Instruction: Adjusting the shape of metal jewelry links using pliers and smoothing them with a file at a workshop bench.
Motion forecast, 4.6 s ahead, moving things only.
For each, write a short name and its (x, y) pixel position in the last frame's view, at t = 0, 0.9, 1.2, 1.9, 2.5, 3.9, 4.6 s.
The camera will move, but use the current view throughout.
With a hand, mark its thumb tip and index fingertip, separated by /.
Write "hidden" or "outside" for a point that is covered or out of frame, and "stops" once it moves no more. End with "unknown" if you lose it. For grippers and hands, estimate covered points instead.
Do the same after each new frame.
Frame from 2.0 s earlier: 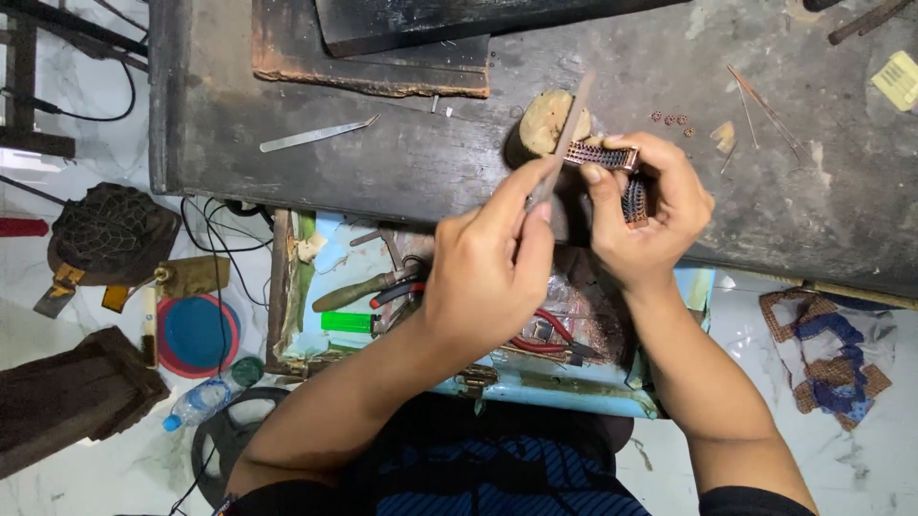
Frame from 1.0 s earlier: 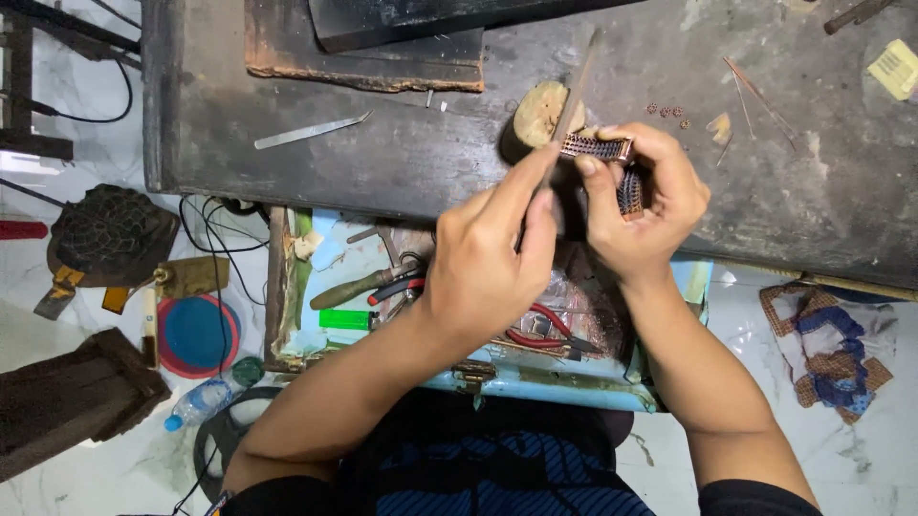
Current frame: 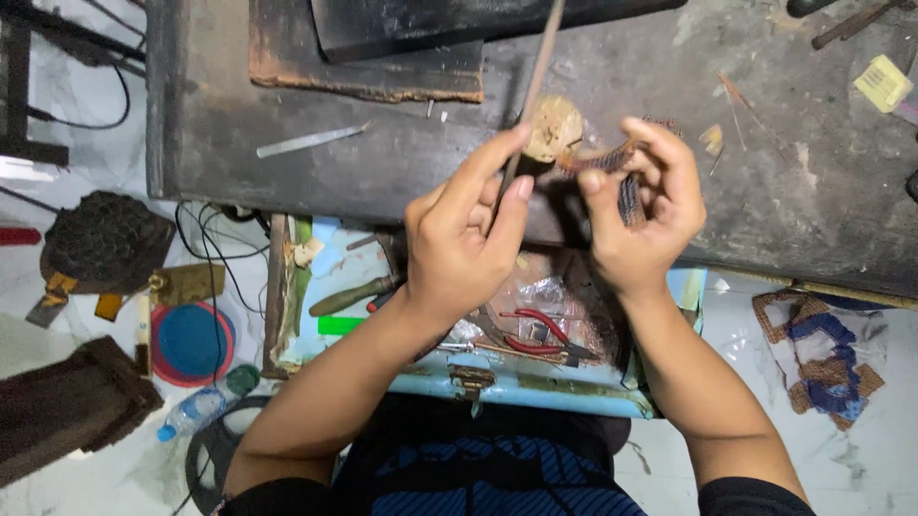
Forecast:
long flat metal file: (536, 83) (562, 116) (563, 113) (579, 118) (573, 119) (540, 102) (542, 126)
curved copper jewelry link: (600, 159) (600, 226) (596, 231) (590, 241) (602, 225) (723, 55) (716, 59)
curved copper jewelry link: (630, 201) (630, 257) (628, 264) (641, 276) (639, 259) (777, 126) (602, 194)
left hand: (520, 181)/(523, 131) (551, 232)/(550, 207) (549, 233)/(550, 200) (547, 233)/(560, 214) (553, 226)/(569, 215) (528, 212)/(535, 180) (526, 209)/(521, 152)
right hand: (595, 165)/(629, 127) (591, 245)/(641, 214) (584, 242)/(646, 226) (599, 242)/(639, 263) (601, 226)/(670, 216) (750, 55)/(739, 60) (578, 193)/(615, 179)

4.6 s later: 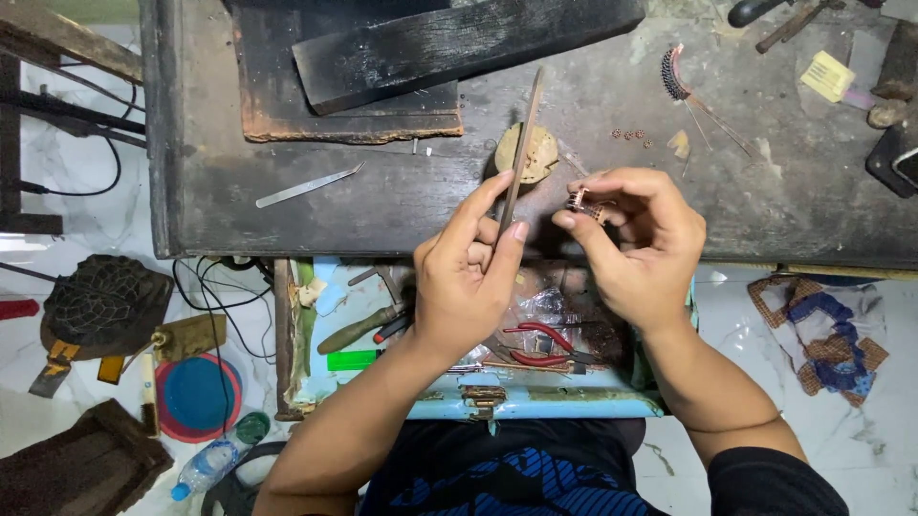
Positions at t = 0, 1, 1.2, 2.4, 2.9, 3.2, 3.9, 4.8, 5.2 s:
long flat metal file: (522, 152) (526, 158) (527, 155) (536, 160) (539, 157) (538, 163) (539, 141) (537, 159) (543, 155)
curved copper jewelry link: (585, 206) (592, 212) (583, 201) (570, 175) stops
left hand: (517, 228)/(506, 177) (515, 230)/(508, 178) (511, 228)/(508, 180) (520, 235)/(527, 195) (525, 215)/(531, 180) (521, 230)/(524, 192) (523, 203)/(534, 172) (515, 239)/(530, 200) (525, 236)/(538, 197)
right hand: (562, 208)/(594, 192) (567, 213)/(602, 188) (555, 201)/(595, 188) (553, 176)/(576, 151) stops

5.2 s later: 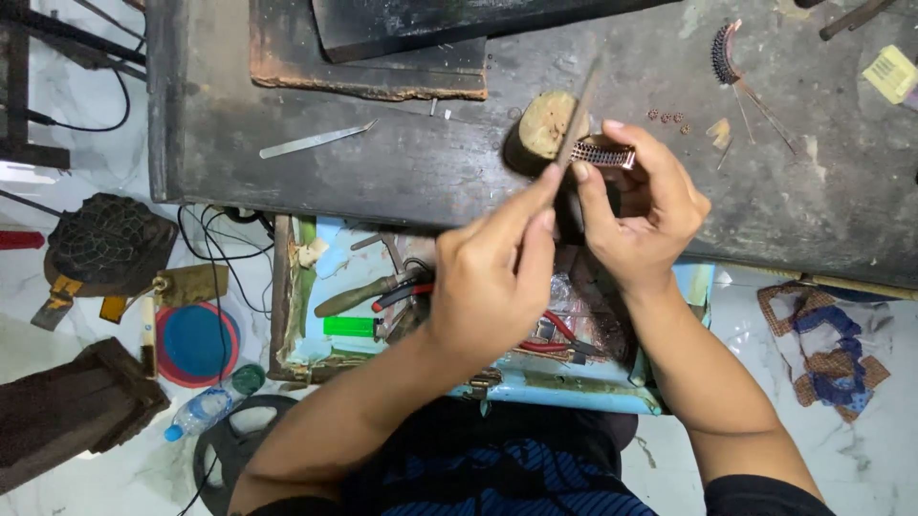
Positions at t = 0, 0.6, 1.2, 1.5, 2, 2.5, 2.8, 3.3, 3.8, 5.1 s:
long flat metal file: (572, 129) (574, 106) (568, 142) (561, 139) (564, 134) (573, 113) (578, 107) (567, 108) (569, 148) (571, 107)
left hand: (541, 217)/(561, 175) (545, 173)/(565, 140) (541, 220)/(552, 176) (531, 212)/(545, 166) (542, 205)/(555, 165) (551, 171)/(567, 139) (551, 185)/(566, 143) (547, 180)/(559, 136) (541, 217)/(552, 176) (551, 185)/(562, 139)
right hand: (583, 154)/(614, 123) (588, 158)/(618, 129) (587, 160)/(613, 137) stops

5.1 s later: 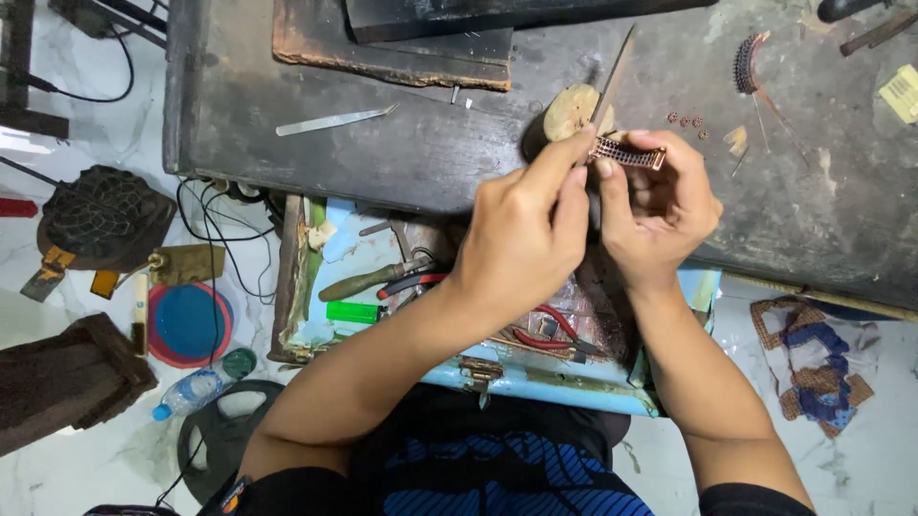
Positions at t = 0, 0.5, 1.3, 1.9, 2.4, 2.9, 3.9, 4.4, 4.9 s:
long flat metal file: (602, 100) (592, 137) (605, 109) (607, 120) (609, 101) (605, 92) (613, 93) (612, 102) (605, 91)
left hand: (576, 178)/(590, 132) (562, 200)/(581, 161) (572, 191)/(587, 145) (571, 209)/(585, 160) (578, 184)/(591, 143) (573, 172)/(589, 132) (578, 183)/(593, 139) (576, 187)/(593, 143) (571, 173)/(587, 136)

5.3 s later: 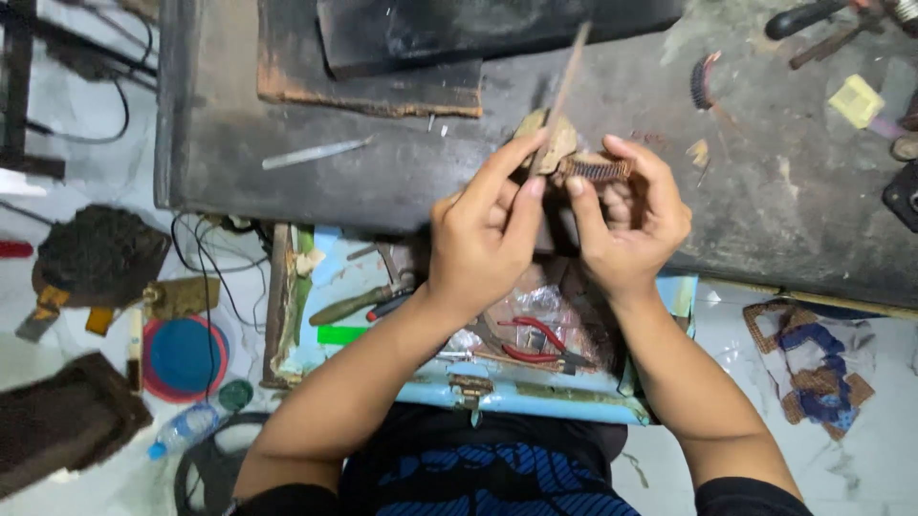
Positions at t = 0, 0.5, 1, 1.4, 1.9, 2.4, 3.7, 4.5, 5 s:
long flat metal file: (558, 105) (564, 115) (565, 118) (566, 122) (573, 126) (528, 171) (562, 121) (556, 132) (565, 120)
curved copper jewelry link: (597, 169) (606, 215) (609, 234) (606, 253) (606, 251) (586, 172) stops
left hand: (535, 183)/(540, 136) (558, 216)/(565, 200) (555, 228)/(560, 209) (552, 232)/(563, 218) (551, 232)/(567, 220) (500, 242)/(512, 199) (536, 205)/(552, 169) (527, 209)/(543, 169) (537, 195)/(550, 156)
right hand: (580, 177)/(611, 144) (586, 230)/(636, 181) (586, 244)/(654, 206) (579, 255)/(654, 236) (577, 250)/(654, 233) (571, 176)/(607, 166) stops

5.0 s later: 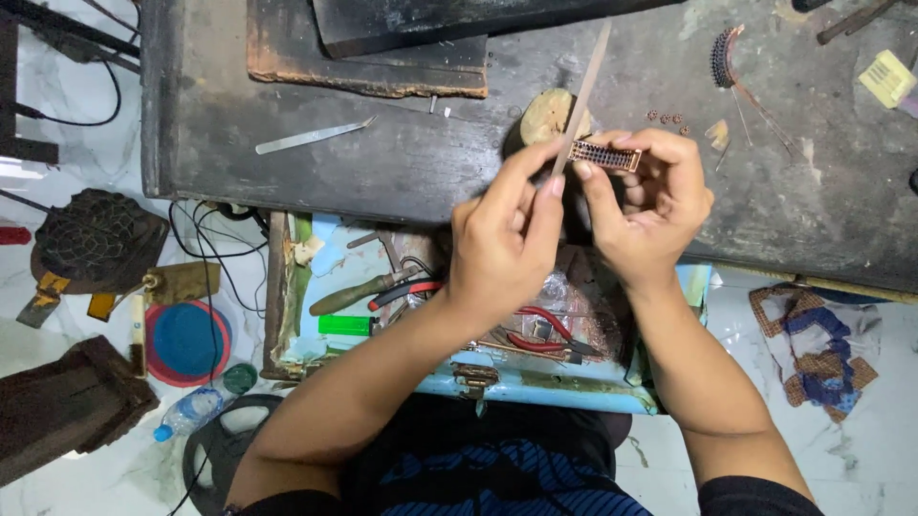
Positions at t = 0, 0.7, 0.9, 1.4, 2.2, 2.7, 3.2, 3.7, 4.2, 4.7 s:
long flat metal file: (581, 100) (586, 97) (586, 109) (589, 83) (561, 108) (542, 102) (521, 86) (531, 85) (506, 90) (513, 99)
curved copper jewelry link: (605, 155) (605, 155) (606, 158) (603, 155) (598, 210) (589, 225) (580, 208) (583, 206) (560, 212) (567, 219)
left hand: (549, 183)/(564, 141) (557, 181)/(574, 144) (557, 192)/(578, 153) (557, 162)/(574, 122) (556, 220)/(558, 197) (547, 221)/(554, 212) (532, 209)/(537, 194) (539, 206)/(544, 194) (519, 213)/(527, 201) (529, 222)/(532, 206)
right hand: (587, 158)/(626, 144) (586, 157)/(625, 143) (583, 159)/(624, 145) (583, 156)/(623, 142) (572, 225)/(630, 173) (605, 258)/(622, 186) outside outside outside outside

